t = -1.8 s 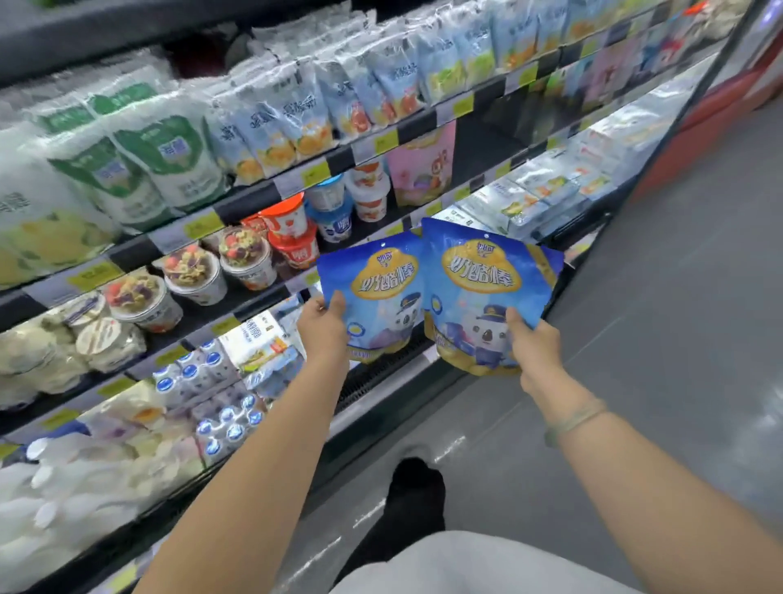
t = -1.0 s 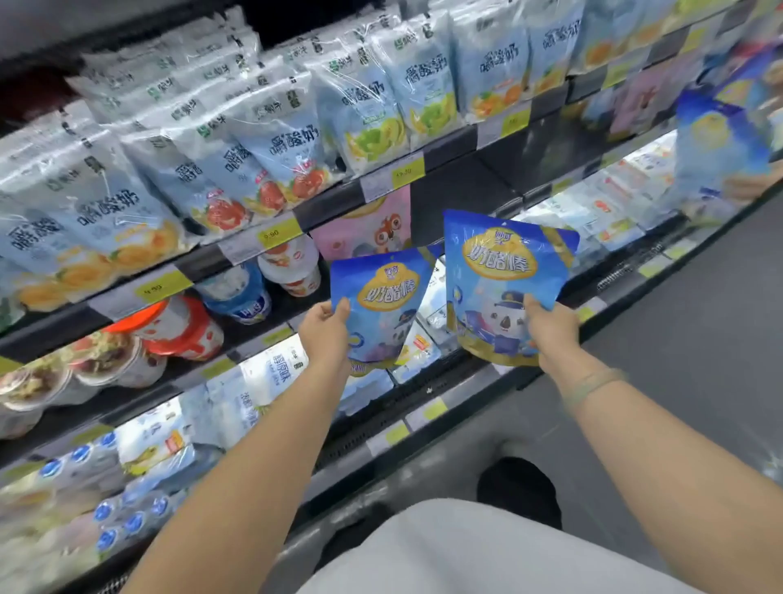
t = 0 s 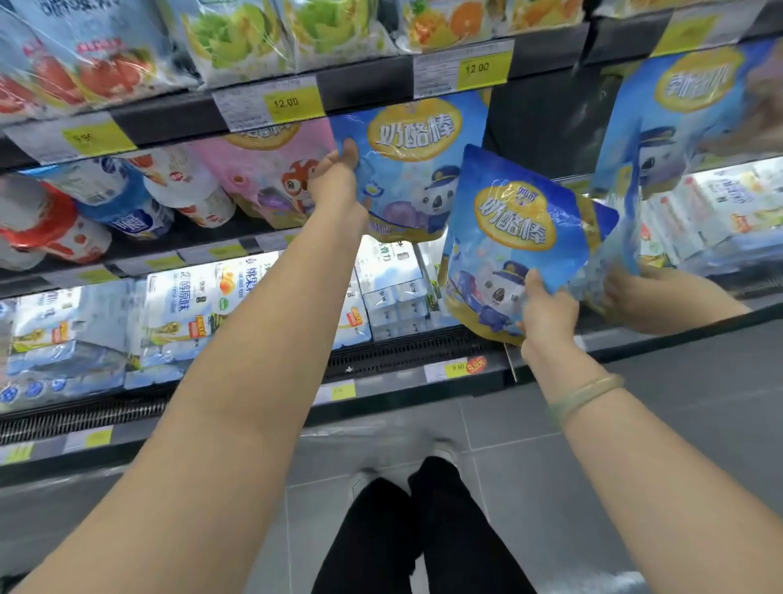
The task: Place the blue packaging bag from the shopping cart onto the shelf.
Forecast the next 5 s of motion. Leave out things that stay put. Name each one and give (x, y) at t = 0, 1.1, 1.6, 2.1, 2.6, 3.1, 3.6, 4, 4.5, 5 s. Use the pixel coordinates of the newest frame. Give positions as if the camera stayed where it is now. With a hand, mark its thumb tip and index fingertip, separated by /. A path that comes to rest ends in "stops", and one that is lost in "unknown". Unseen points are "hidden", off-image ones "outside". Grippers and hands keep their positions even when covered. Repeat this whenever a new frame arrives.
blue cheese stick bag: (410, 162) (346, 132) hidden hidden hidden hidden hidden hidden hidden hidden
blue cheese stick bag: (511, 247) (429, 207) (410, 151) (409, 150) (400, 145) (404, 146) (404, 146) hidden hidden hidden
left hand: (356, 143)/(358, 156) (380, 215)/(378, 216) (352, 191)/(360, 193) (395, 190)/(403, 182) (370, 184)/(376, 166) (314, 221)/(320, 192) outside outside outside outside
right hand: (531, 268)/(522, 275) (463, 200)/(463, 208) (432, 181)/(437, 182) (435, 167)/(438, 177) (416, 154)/(422, 158) (358, 188)/(370, 186) outside outside outside outside

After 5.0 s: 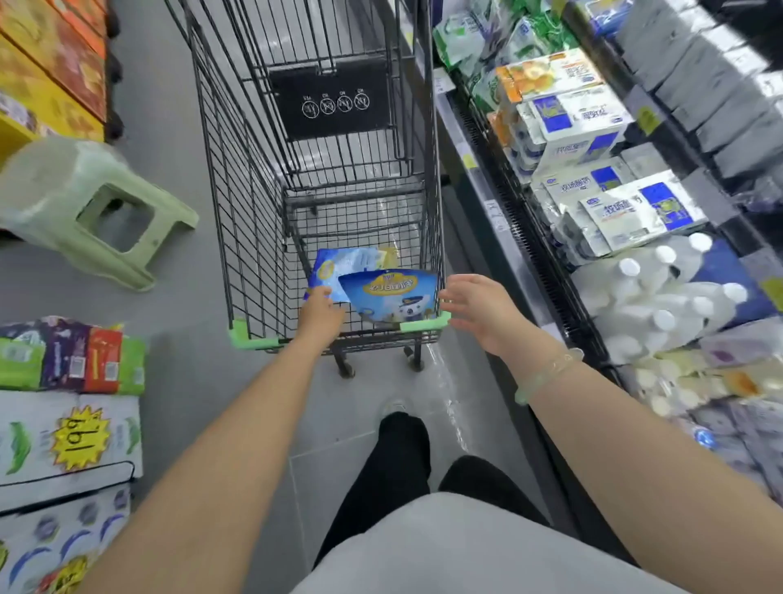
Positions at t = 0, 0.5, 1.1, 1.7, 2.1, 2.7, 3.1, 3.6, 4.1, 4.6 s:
blue cheese stick bag: (390, 295) (389, 290) (349, 211) (322, 168) (367, 183) (382, 197) (386, 192) (389, 198) (387, 219) (384, 198)
blue cheese stick bag: (349, 265) (349, 265) (349, 265) (349, 265) (349, 265) (338, 249) (340, 244) (348, 249) (353, 247) (325, 236)
left hand: (333, 311)/(327, 292) (355, 286)/(353, 281) (315, 209)/(316, 202) (273, 155)/(269, 147) (304, 268)/(310, 262) (314, 245)/(313, 243) (350, 218)/(353, 224) (349, 241)/(329, 237) (335, 246)/(332, 253) (302, 228)/(306, 232)
right hand: (449, 290)/(445, 283) (445, 232)/(439, 226) (395, 191)/(403, 188) (370, 165)/(366, 178) (392, 180)/(385, 187) (403, 199)/(394, 206) (404, 193)/(397, 200) (406, 201)/(398, 205) (401, 219)/(396, 229) (403, 202)/(396, 208)

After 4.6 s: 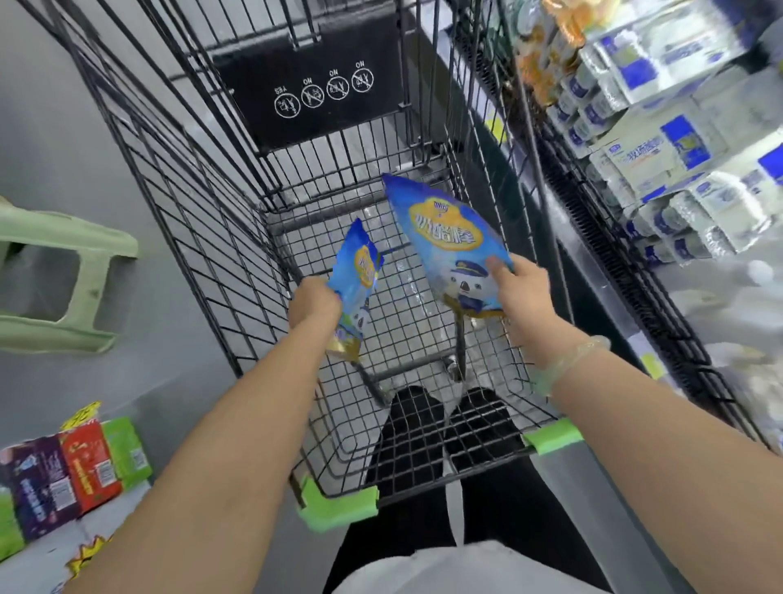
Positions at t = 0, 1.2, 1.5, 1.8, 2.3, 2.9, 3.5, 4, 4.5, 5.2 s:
blue cheese stick bag: (453, 249) hidden outside outside outside outside outside outside outside outside
blue cheese stick bag: (354, 289) outside outside outside outside outside outside outside outside outside
left hand: (331, 298)/(334, 298) outside outside outside outside outside outside outside outside outside
right hand: (489, 257)/(478, 265) outside outside outside outside outside outside outside outside outside

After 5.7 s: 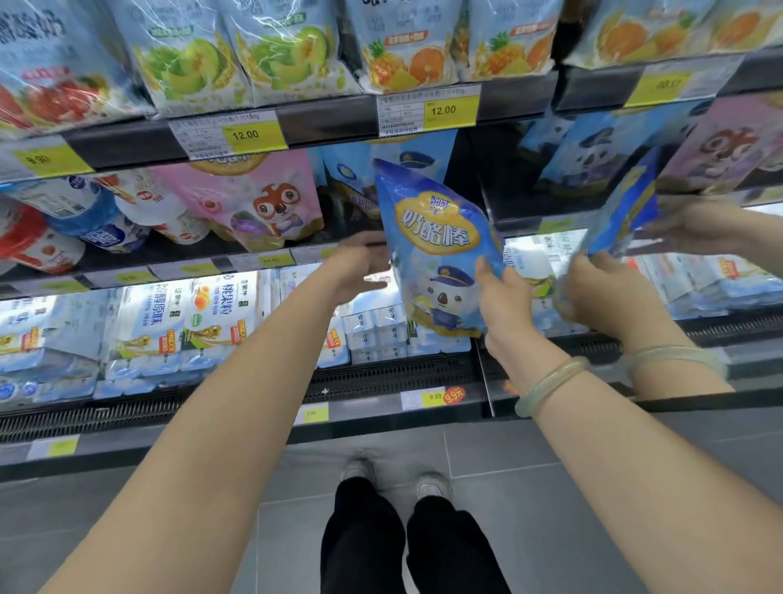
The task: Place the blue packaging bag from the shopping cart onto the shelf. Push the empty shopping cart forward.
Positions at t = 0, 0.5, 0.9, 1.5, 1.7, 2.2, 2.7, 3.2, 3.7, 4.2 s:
blue cheese stick bag: (440, 251) (381, 232) (374, 185) (377, 182) (375, 177) (373, 175) (366, 175) (250, 209) hidden hidden
left hand: (382, 262)/(389, 243) (331, 240)/(337, 245) (320, 194)/(322, 198) (354, 212)/(352, 229) (362, 217)/(362, 215) (350, 225)/(362, 210) (334, 250)/(345, 225) outside outside outside
right hand: (480, 255)/(472, 271) (432, 210)/(444, 228) (433, 190)/(441, 188) (409, 226)/(411, 221) (400, 215)/(400, 215) (401, 192)/(400, 196) (377, 216)/(381, 215) outside outside outside

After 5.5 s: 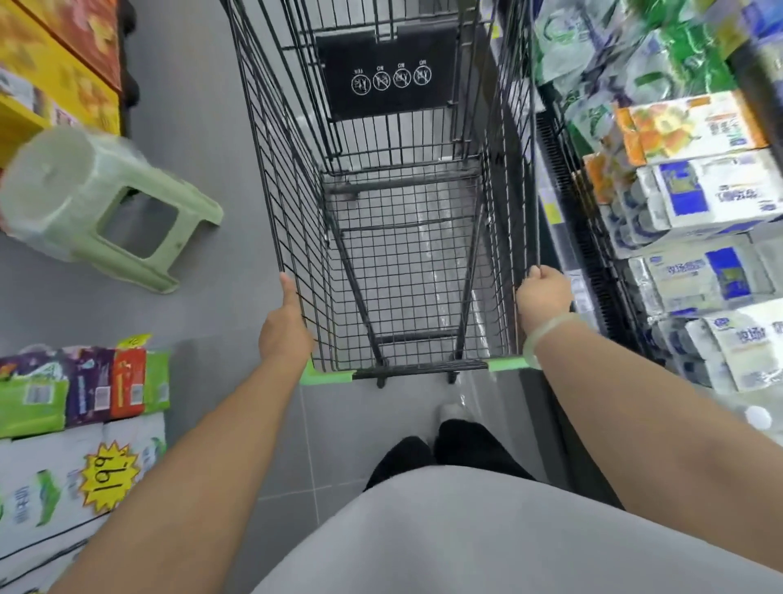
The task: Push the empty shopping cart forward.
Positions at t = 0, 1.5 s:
black wire shopping cart: (398, 196) outside
left hand: (297, 314)/(296, 279) (371, 8)/(383, 19)
right hand: (537, 271)/(526, 289) outside

